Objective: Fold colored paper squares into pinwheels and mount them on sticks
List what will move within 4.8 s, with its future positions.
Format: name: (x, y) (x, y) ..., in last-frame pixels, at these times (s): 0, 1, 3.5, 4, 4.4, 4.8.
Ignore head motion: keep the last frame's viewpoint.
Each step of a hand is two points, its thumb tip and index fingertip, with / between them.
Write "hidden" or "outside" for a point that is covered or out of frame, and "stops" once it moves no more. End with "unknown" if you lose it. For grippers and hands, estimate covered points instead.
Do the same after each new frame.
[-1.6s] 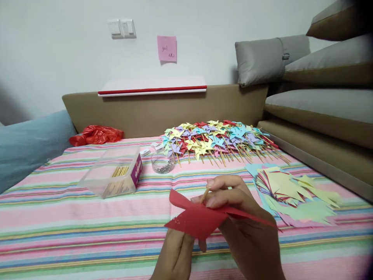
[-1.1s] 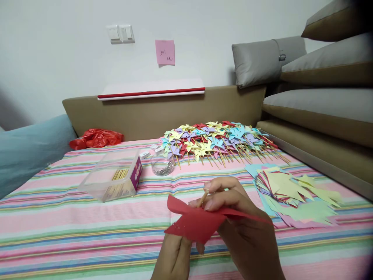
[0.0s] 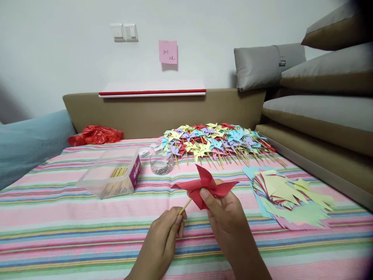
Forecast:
left hand: (180, 217)/(185, 230) (183, 219)/(192, 237) unknown

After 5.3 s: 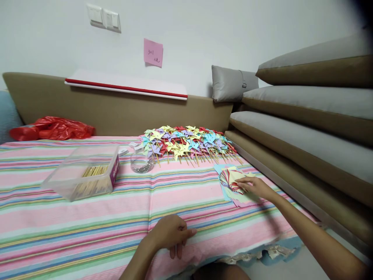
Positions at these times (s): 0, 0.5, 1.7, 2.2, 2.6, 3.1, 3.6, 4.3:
pale yellow pinwheel paper: (236, 178) (244, 173) (160, 195) (153, 190) (158, 188) (157, 189) (157, 190) (164, 204)
left hand: (199, 229)/(183, 247) (200, 229)/(184, 246) (159, 194)/(159, 187) (147, 195)/(148, 186) (156, 199)/(155, 190) (156, 199)/(155, 196) (156, 199)/(155, 196) (160, 209)/(161, 197)
right hand: (238, 183)/(235, 183) (245, 174)/(243, 174) (173, 185)/(173, 176) (158, 203)/(156, 205) (162, 196)/(163, 199) (161, 197)/(163, 201) (160, 198)/(164, 200) (161, 203)/(161, 197)

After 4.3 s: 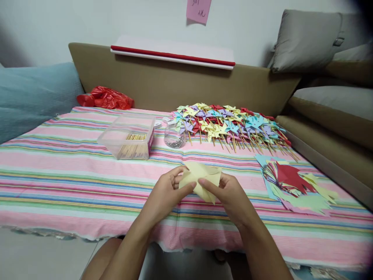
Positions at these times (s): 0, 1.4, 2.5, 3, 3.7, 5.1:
pale yellow pinwheel paper: (199, 179) (191, 163) (196, 164) (196, 165) (200, 170) (196, 162)
left hand: (200, 183)/(199, 171) (191, 165)/(187, 172) (197, 170)/(192, 174) (198, 173)/(193, 171) (197, 174)/(191, 162) (194, 165)/(191, 171)
right hand: (201, 177)/(197, 171) (197, 177)/(194, 179) (201, 170)/(201, 173) (200, 171)/(204, 173) (201, 173)/(199, 166) (203, 171)/(202, 173)

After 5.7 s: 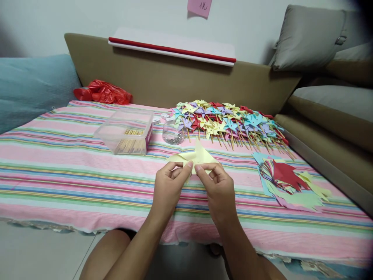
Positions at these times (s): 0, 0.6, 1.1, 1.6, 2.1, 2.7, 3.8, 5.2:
pale yellow pinwheel paper: (195, 159) (197, 159) (197, 166) (198, 165) (200, 160) (184, 159) (193, 161) (108, 145)
left hand: (194, 163)/(191, 170) (196, 164)/(192, 168) (197, 169)/(194, 173) (195, 168)/(193, 167) (201, 164)/(198, 167) (182, 156)/(183, 158) (195, 163)/(193, 169) (109, 145)/(110, 147)
right hand: (197, 166)/(199, 169) (197, 166)/(200, 168) (198, 170)/(199, 165) (199, 168)/(197, 163) (201, 163)/(195, 162) (193, 174)/(191, 166) (197, 167)/(198, 169) (186, 139)/(187, 139)

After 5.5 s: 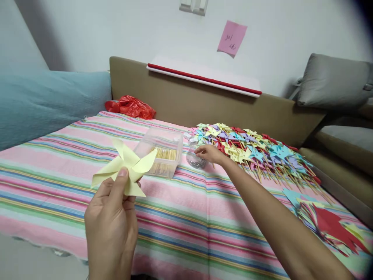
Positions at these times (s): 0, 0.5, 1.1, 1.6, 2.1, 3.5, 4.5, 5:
pale yellow pinwheel paper: (127, 170) (150, 170) (153, 171) (157, 170) (188, 174) (230, 187) (239, 193) (254, 198)
small metal pin: hidden hidden hidden hidden (250, 192) (245, 197) (268, 203) (256, 209)
left hand: (130, 169)/(128, 165) (148, 171)/(148, 169) (151, 173)/(152, 172) (155, 173)/(156, 170) (188, 175)/(184, 172) (234, 190)/(224, 196) (238, 196)/(232, 198) (255, 203)/(245, 208)
right hand: (195, 153)/(195, 153) (191, 160)/(191, 159) (189, 159)/(190, 157) (201, 153)/(203, 153) (256, 193)/(252, 195) (255, 203)/(245, 197) (274, 207)/(270, 206) (260, 211)/(260, 211)

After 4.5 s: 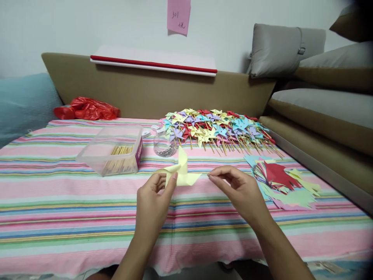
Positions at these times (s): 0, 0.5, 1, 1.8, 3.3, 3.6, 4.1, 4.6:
pale yellow pinwheel paper: (181, 173) (193, 174) (195, 176) (198, 177) (195, 191) (198, 190) (199, 191) (196, 189)
small metal pin: (208, 175) (194, 183) (195, 185) hidden hidden hidden hidden hidden
left hand: (178, 176)/(176, 179) (192, 178)/(187, 184) (194, 182)/(191, 185) (195, 186)/(195, 180) (186, 194)/(195, 187) (186, 192)/(196, 187) (186, 193)/(196, 188) (189, 191)/(195, 184)
right hand: (211, 177)/(211, 177) (198, 183)/(197, 184) (198, 185)/(195, 186) (198, 183)/(206, 172) (202, 187)/(202, 184) (203, 189)/(203, 187) (204, 188)/(204, 188) (202, 186)/(201, 185)

